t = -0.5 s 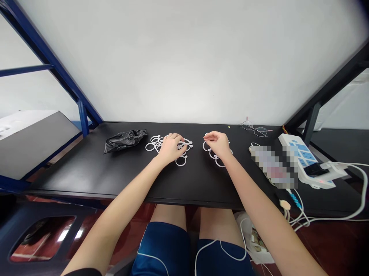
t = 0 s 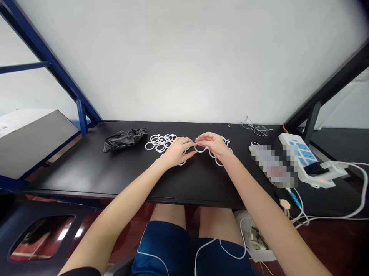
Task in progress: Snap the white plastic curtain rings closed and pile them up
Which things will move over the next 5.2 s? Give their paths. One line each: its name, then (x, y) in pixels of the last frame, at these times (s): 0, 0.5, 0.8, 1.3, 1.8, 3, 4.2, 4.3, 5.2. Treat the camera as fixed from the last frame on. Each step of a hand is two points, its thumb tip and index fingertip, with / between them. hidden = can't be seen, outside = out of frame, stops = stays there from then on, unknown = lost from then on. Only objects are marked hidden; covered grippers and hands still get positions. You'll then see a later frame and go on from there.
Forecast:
white plastic curtain ring: (200, 147) (199, 147) (196, 143) (194, 143) (193, 144) (190, 144) (189, 144) (189, 144) (183, 140)
left hand: (195, 152)/(198, 147) (197, 152)/(196, 151) (196, 149)/(194, 148) (195, 148)/(193, 147) (196, 151)/(192, 149) (195, 148)/(194, 141) (194, 148)/(194, 142) (194, 148)/(194, 141) (183, 143)/(183, 135)
right hand: (198, 143)/(200, 138) (197, 137)/(198, 138) (197, 139)/(198, 138) (198, 139)/(196, 136) (196, 142)/(195, 139) (194, 143)/(195, 140) (194, 144)/(196, 142) (194, 143)/(195, 142) (209, 140)/(208, 137)

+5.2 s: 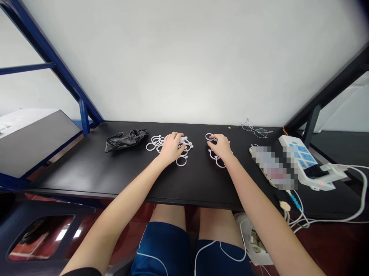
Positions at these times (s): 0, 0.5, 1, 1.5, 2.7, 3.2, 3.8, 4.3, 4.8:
white plastic curtain ring: (210, 137) (208, 141) (197, 139) (197, 141) (193, 138) (193, 138) (188, 141) stops
left hand: (184, 144)/(184, 137) (184, 144)/(186, 138) (194, 147)/(197, 140) (195, 149)/(197, 147) (190, 145)/(194, 140) (188, 145)/(193, 140) (192, 141)/(192, 139) (192, 141)/(191, 137) (192, 141)/(191, 135)
right hand: (210, 142)/(209, 138) (209, 144)/(207, 144) (203, 139)/(204, 138) (202, 138)/(203, 138) (198, 142)/(198, 141) (198, 145)/(196, 143) (194, 148)/(193, 146) (193, 147)/(193, 146) (192, 145)/(191, 148)

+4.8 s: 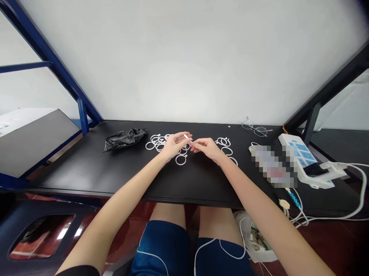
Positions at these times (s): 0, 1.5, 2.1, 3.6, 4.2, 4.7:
left hand: (191, 139)/(191, 134) (191, 139)/(190, 134) (191, 139)/(190, 136) (184, 144)/(185, 139) stops
right hand: (191, 143)/(190, 147) (191, 144)/(190, 147) (192, 142)/(191, 145) (215, 142)/(212, 137) (215, 141)/(213, 137) (218, 140)/(214, 135)

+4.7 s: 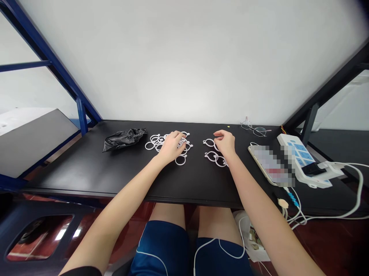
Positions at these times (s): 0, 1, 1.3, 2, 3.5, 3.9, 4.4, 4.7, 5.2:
white plastic curtain ring: (219, 140) (193, 143) (191, 143) (188, 139) (188, 143) stops
left hand: (185, 142)/(187, 139) (196, 146)/(197, 146) (195, 144)/(195, 144) (192, 140)/(192, 140) (195, 139)/(192, 147) (190, 137)/(189, 149) (191, 141)/(187, 151) stops
right hand: (217, 140)/(213, 135) (195, 138)/(198, 138) (195, 138)/(197, 138) (194, 142)/(193, 141) (194, 141)/(194, 139) (192, 140)/(194, 142) (191, 139)/(193, 150) stops

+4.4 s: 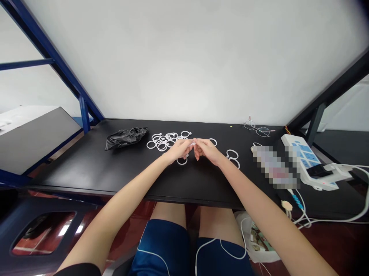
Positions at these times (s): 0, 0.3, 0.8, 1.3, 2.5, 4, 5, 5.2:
white plastic curtain ring: (212, 143) (212, 143) (212, 143) (212, 143) (207, 143) (194, 142) stops
left hand: (193, 140)/(189, 150) (194, 140)/(191, 150) (194, 143)/(189, 150) (193, 143)/(190, 150) (193, 147)/(188, 142) (197, 148)/(196, 137) (193, 146)/(195, 138) (194, 148)/(195, 138)
right hand: (193, 138)/(195, 149) (193, 138)/(195, 150) (193, 139)/(195, 150) (193, 139)/(195, 151) (204, 143)/(204, 138) (196, 138)/(194, 136) (194, 142)/(197, 140) (194, 142)/(197, 140)

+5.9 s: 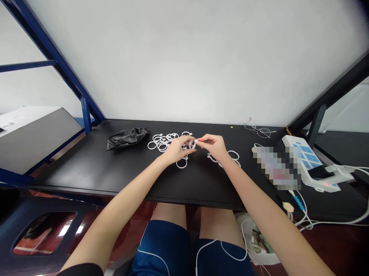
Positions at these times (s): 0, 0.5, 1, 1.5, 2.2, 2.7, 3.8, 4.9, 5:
white plastic curtain ring: hidden hidden hidden hidden hidden hidden (211, 141) (199, 139) (198, 139)
left hand: (195, 151)/(196, 141) (195, 151)/(195, 141) (188, 144)/(187, 135) (188, 145)/(186, 137) (188, 146)/(187, 137) (189, 145)/(187, 137) (192, 145)/(191, 140) (194, 145)/(194, 145) (194, 145)/(194, 145)
right hand: (197, 143)/(198, 142) (196, 143)/(198, 142) (198, 137)/(200, 139) (199, 138)/(200, 139) (199, 138)/(200, 139) (204, 147)/(202, 142) (211, 138)/(211, 137) (199, 139)/(202, 138) (200, 140)/(202, 137)

